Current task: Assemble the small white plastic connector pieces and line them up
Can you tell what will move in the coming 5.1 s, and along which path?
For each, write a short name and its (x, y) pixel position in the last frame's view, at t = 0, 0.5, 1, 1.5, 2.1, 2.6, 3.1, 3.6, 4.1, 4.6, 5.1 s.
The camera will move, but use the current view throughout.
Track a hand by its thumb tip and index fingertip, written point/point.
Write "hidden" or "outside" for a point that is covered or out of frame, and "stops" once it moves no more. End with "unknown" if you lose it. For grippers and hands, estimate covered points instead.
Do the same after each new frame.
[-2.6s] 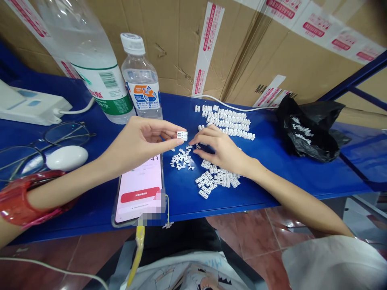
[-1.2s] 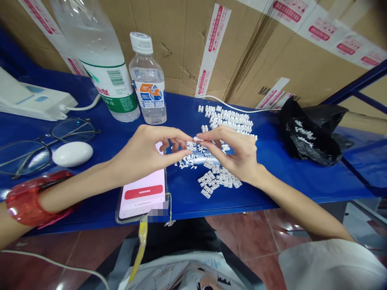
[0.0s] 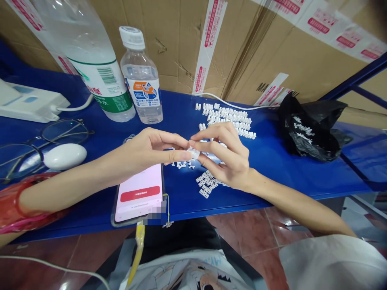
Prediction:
white plastic connector housing: (193, 153) (191, 144) (184, 137) (186, 145) (187, 149) (188, 147) (188, 147) (191, 151) (191, 145) (227, 137) (223, 137)
tiny white plastic lever: hidden hidden (195, 148) (188, 143) (186, 145) (188, 143) (186, 144) hidden hidden hidden hidden
left hand: (194, 155)/(197, 154) (191, 148)/(193, 146) (186, 141)/(188, 137) (187, 150)/(189, 147) (190, 155)/(192, 150) (191, 154)/(192, 150) (192, 153)/(192, 149) (193, 159)/(192, 153) (192, 154)/(193, 149) (189, 141)/(191, 144) (189, 127)/(189, 142)
right hand: (195, 155)/(189, 151) (195, 155)/(190, 142) (196, 147)/(194, 150) (192, 149)/(189, 149) (193, 148)/(187, 149) (193, 147)/(188, 147) (193, 148)/(187, 148) (191, 155)/(181, 146) (192, 154)/(181, 148) (231, 138)/(232, 139) (227, 148)/(223, 145)

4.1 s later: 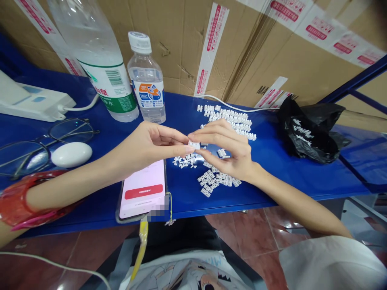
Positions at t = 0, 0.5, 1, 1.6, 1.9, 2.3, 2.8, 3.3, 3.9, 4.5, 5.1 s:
white plastic connector housing: (194, 145) (228, 137) stops
white plastic connector housing: (225, 146) (225, 146) (224, 146) (191, 138) (192, 136) (191, 133) (191, 135) (196, 146) (195, 148) (196, 162) (191, 132)
tiny white plastic lever: hidden hidden hidden hidden hidden (195, 154) (203, 140) (196, 139) (194, 145) hidden hidden
left hand: (195, 153)/(195, 149) (192, 141)/(194, 144) (193, 127)/(192, 142) (196, 144)/(198, 149) (192, 140)/(194, 139) (191, 136)/(192, 132) (191, 136)/(195, 135) (197, 148)/(202, 148) (198, 152)/(201, 153) (197, 170)/(197, 174) (190, 135)/(193, 130)
right hand: (195, 153)/(184, 147) (232, 139)/(232, 140) (228, 148)/(224, 146) (190, 146)/(189, 141) (192, 148)/(192, 136) (198, 151)/(195, 156) (209, 144)/(209, 148) (206, 144)/(199, 146) (200, 152)/(199, 154) (195, 170)/(193, 170) (195, 162)/(196, 160)

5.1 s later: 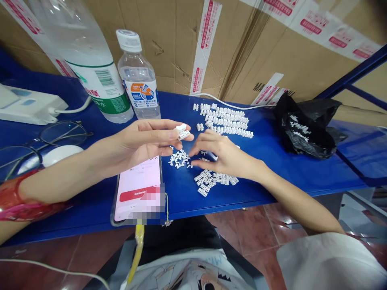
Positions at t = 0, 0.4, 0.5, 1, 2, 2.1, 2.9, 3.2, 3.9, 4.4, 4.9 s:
white plastic connector housing: (183, 131) (180, 130) (180, 130) (182, 132) (188, 143) (189, 143) (187, 141) (187, 145) (187, 144) (189, 149) (188, 148)
tiny white plastic lever: (189, 165) (188, 163) (188, 154) (195, 141) (193, 138) (192, 139) (188, 138) (187, 142) hidden hidden hidden
left hand: (183, 134)/(187, 129) (183, 135)/(188, 129) (183, 135)/(187, 129) (183, 136)/(185, 131) (189, 147)/(193, 140) (189, 147)/(193, 140) (187, 144)/(194, 142) (188, 148)/(195, 143) (188, 147)/(192, 147) (191, 155)/(191, 153) (191, 156)/(191, 154)
right hand: (192, 162)/(193, 160) (190, 160)/(189, 166) (194, 153)/(191, 157) (200, 143)/(192, 142) (197, 141)/(196, 143) (197, 142)/(195, 143) (199, 148)/(192, 151) (199, 149)/(191, 150) (190, 154)/(191, 149) (191, 155)/(187, 151) (194, 155)/(187, 152)

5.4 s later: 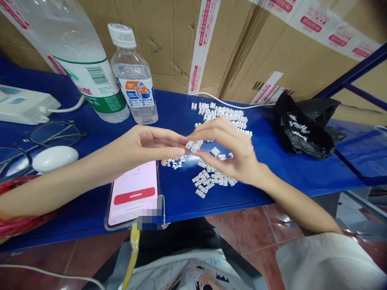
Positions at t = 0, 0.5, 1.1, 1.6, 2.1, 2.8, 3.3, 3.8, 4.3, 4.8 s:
white plastic connector housing: (194, 146) (235, 135) (234, 139) stops
white plastic connector housing: hidden (235, 148) (234, 148) (217, 135) (186, 148) (182, 142) (185, 147) (186, 147) (188, 159) (188, 162)
tiny white plastic lever: hidden hidden hidden hidden hidden hidden (194, 153) (195, 145) (190, 155) hidden
left hand: (185, 152)/(190, 146) (182, 144)/(186, 143) (183, 143)/(186, 143) (187, 145)/(190, 146) (189, 151)/(191, 148) (188, 147)/(187, 143) (186, 153)/(190, 146) (186, 152)/(193, 148) (186, 164)/(194, 157) (188, 169)/(192, 164)
right hand: (198, 149)/(193, 141) (231, 139)/(233, 137) (236, 151)/(236, 150) (221, 141)/(218, 138) (200, 148)/(194, 144) (213, 149)/(210, 150) (198, 153)/(197, 157) (200, 147)/(201, 151) (196, 157)/(194, 160) (194, 160)/(192, 164)

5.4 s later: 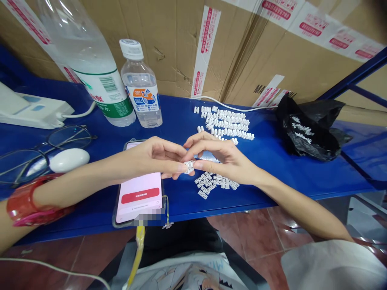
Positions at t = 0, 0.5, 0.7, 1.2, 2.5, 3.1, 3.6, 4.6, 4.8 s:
white plastic connector housing: (189, 167) (192, 168) (184, 141) (179, 131) (184, 147) (185, 148) (192, 158) (190, 163) (191, 163)
tiny white plastic lever: hidden hidden (196, 150) (191, 151) (189, 144) hidden hidden hidden hidden
left hand: (191, 172)/(194, 171) (192, 175)/(191, 180) (186, 144)/(189, 146) (181, 132)/(186, 134) (191, 143)/(191, 153) (190, 151)/(194, 155) (191, 165)/(195, 165) (192, 170)/(186, 169) (191, 173)/(188, 169)
right hand: (190, 169)/(186, 167) (192, 170)/(191, 169) (197, 148)/(195, 146) (197, 149)/(195, 154) (198, 151)/(192, 151) (194, 156)/(191, 153) (190, 163)/(193, 157) (195, 168)/(188, 162) (194, 169)/(189, 164)

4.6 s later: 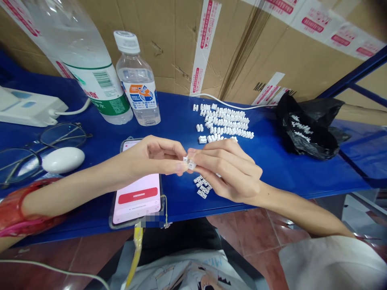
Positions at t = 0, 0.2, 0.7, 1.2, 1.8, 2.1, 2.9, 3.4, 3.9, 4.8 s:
white plastic connector housing: (190, 164) (191, 164) (190, 167) (191, 171) (241, 141) (242, 141) (246, 142) stops
white plastic connector housing: hidden hidden hidden hidden (217, 152) (219, 153) (190, 137) (178, 123) (181, 133) (183, 142)
tiny white plastic lever: hidden hidden hidden hidden hidden hidden hidden (186, 163) (191, 137) (186, 139)
left hand: (192, 170)/(186, 168) (190, 173)/(187, 168) (192, 179)/(187, 172) (189, 179)/(192, 176) (187, 151)/(188, 157) (184, 143)/(190, 140) (183, 138)/(185, 131) (177, 121)/(183, 120) (181, 137)/(185, 129) (185, 145)/(189, 141)
right hand: (194, 168)/(187, 162) (193, 169)/(188, 164) (198, 172)/(192, 173) (193, 185)/(188, 167) (241, 142)/(248, 146) (217, 153)/(225, 154) (178, 145)/(178, 135) (190, 159)/(190, 166) (195, 139)/(193, 141) (192, 142)/(190, 145)

